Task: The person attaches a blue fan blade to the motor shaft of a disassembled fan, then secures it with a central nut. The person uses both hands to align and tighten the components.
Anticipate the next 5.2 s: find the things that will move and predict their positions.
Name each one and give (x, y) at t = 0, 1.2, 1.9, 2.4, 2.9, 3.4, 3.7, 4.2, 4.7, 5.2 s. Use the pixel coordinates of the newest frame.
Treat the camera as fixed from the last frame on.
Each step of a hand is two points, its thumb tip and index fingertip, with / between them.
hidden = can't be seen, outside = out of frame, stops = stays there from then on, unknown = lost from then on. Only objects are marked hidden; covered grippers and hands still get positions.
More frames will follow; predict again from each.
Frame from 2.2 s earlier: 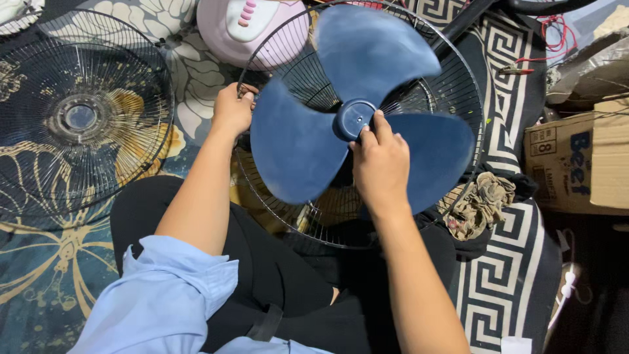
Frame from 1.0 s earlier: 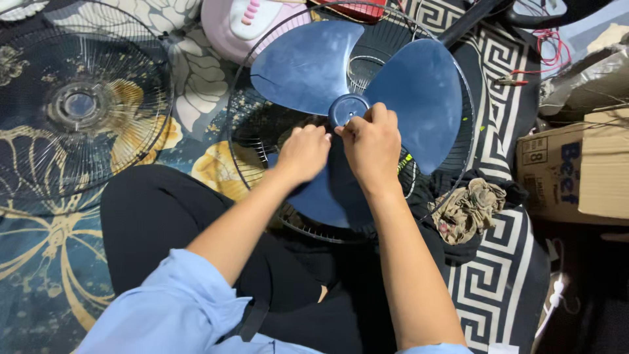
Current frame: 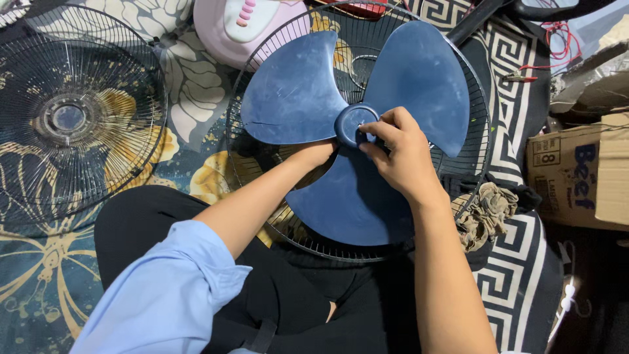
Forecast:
blue three-blade fan propeller: (358, 126) (351, 130) (349, 137) (352, 138) (349, 135) (351, 133) (352, 125) (347, 127) stops
black wire rear fan guard with motor: (359, 132) (354, 134) (354, 134) (354, 134) (354, 134) (354, 134) (354, 134) (354, 134) (347, 133) (346, 131)
left hand: (340, 137)/(344, 125) (344, 152)/(334, 120) (338, 141)/(346, 116) (345, 161)/(355, 118) (350, 162)/(339, 112) (347, 161)/(343, 109) (356, 149)/(347, 103) (317, 133)/(375, 106) (332, 149)/(366, 109) (339, 147)/(349, 108)
right hand: (363, 149)/(363, 128) (351, 166)/(355, 141) (337, 163)/(351, 183) (361, 142)/(371, 122) (368, 123)/(371, 133) (371, 123)/(371, 136) (371, 124)/(376, 139) (452, 141)/(480, 134) (467, 147)/(455, 155) (459, 151)/(450, 146)

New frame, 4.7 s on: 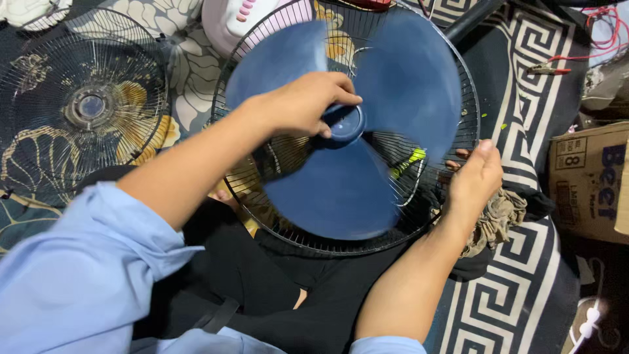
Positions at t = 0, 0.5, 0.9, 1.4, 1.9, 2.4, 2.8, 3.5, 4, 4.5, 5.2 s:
black wire rear fan guard with motor: (345, 124) (346, 122) (349, 119) (350, 118) (348, 120) (350, 116) (345, 120) (346, 125) (346, 123) (346, 121) (332, 123)
left hand: (326, 139)/(360, 99) (333, 136)/(344, 97) (332, 115)/(355, 86) (329, 131)/(363, 102) (349, 137)/(333, 107) (322, 123)/(368, 104) (341, 142)/(335, 96) (323, 118)/(352, 78) (348, 142)/(340, 94) (323, 138)/(367, 104) (339, 146)/(323, 99)
right hand: (484, 142)/(472, 151) (477, 148)/(468, 141) (478, 148)/(469, 142) (476, 147)/(469, 142) (477, 150)/(469, 146) (476, 149)/(467, 145) (473, 151)/(467, 145) (472, 152)/(463, 150) (471, 151)/(463, 147) (471, 154)/(463, 152) (375, 135)/(381, 114)

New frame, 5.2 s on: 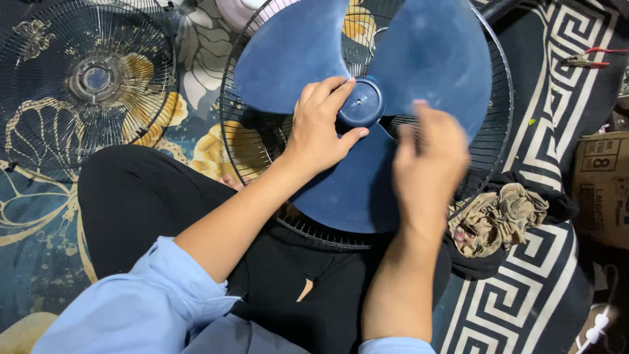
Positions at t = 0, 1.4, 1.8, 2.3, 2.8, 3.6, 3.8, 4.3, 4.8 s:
blue three-blade fan propeller: (360, 102) (363, 113) (367, 113) stops
black wire rear fan guard with motor: (366, 106) (366, 106) (366, 106) (367, 117) (372, 121) (370, 119) (369, 121) (372, 120) (373, 123)
left hand: (364, 134)/(352, 80) (366, 144)/(374, 87) (373, 143)/(375, 80) (373, 143)/(371, 84) (369, 145)/(380, 91) (372, 142)/(379, 87) (371, 145)/(383, 93) (377, 140)/(379, 87) (371, 146)/(381, 91)
right hand: (408, 125)/(418, 102) (520, 145)/(518, 130) (350, 196)/(362, 158) (353, 158)/(371, 147) (355, 146)/(362, 152) (356, 140)/(368, 136) (349, 151)/(357, 152) (329, 155)/(332, 154) (345, 151)/(351, 151)

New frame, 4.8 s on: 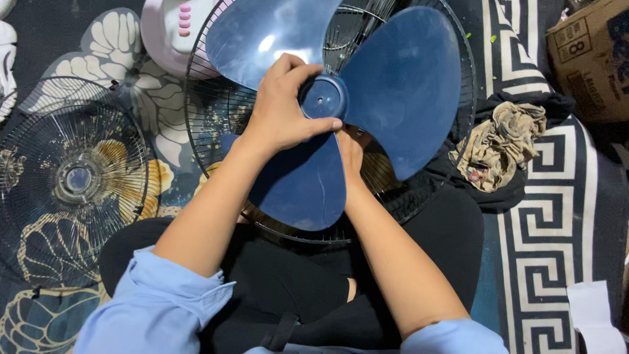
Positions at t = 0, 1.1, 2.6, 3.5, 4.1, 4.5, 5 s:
blue three-blade fan propeller: (322, 99) (325, 106) (314, 107) (320, 105) (312, 110) (315, 105) (311, 109)
black round blade nut: (129, 80) (129, 80) (129, 80) (131, 90) (132, 98) (309, 107) (305, 108)
black wire rear fan guard with motor: (330, 102) (328, 107) (314, 109) stops
left hand: (333, 125)/(318, 69) (332, 132)/(327, 72) (320, 133)/(300, 84) (242, 152)/(229, 137) (149, 92)/(131, 91) (314, 120)/(305, 91) (317, 125)/(296, 81)
right hand: (317, 140)/(325, 137) (320, 148)/(322, 139) (326, 119)/(322, 92) (334, 112)/(330, 88) (329, 118)/(322, 95) (338, 117)/(333, 79) (333, 119)/(326, 83)

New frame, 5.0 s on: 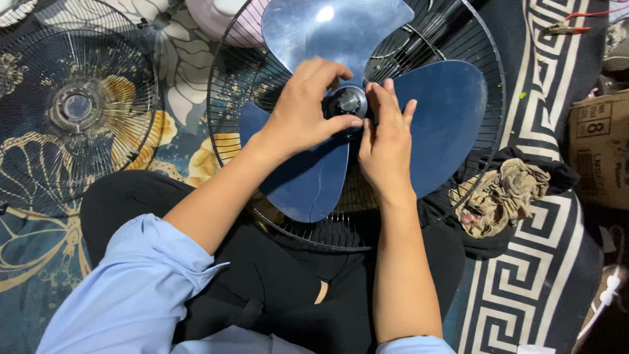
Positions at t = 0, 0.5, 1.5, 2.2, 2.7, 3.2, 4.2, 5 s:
left hand: (354, 122)/(348, 74) (352, 123)/(346, 54) (347, 118)/(361, 61) (356, 123)/(346, 49) (354, 118)/(349, 46) (349, 121)/(347, 46) (366, 121)/(341, 95) (359, 124)/(341, 100)
right hand: (368, 122)/(375, 85) (370, 122)/(366, 98) (355, 126)/(366, 101) (367, 127)/(365, 112) (370, 127)/(364, 112) (369, 128)/(368, 106) (368, 129)/(365, 107) (361, 128)/(371, 105)

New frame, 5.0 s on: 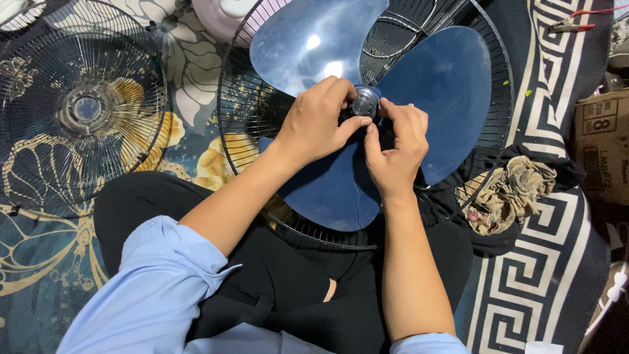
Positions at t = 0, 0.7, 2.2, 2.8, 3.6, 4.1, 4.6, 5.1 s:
blue three-blade fan propeller: (364, 104) (363, 105) (351, 95) (357, 101) (358, 109) stops
black round blade nut: (364, 103) (362, 104) (349, 93) (354, 103) (360, 105) stops
left hand: (369, 121)/(352, 97) (374, 123)/(349, 98) (338, 150)/(322, 87) (334, 156)/(334, 92) (340, 163)/(338, 105) stops
right hand: (371, 126)/(382, 102) (370, 130)/(385, 100) (340, 91)/(370, 77) (358, 120)/(349, 94) (369, 117)/(356, 102) (357, 124)/(361, 95) (364, 122)/(356, 92) (375, 113)/(358, 99)

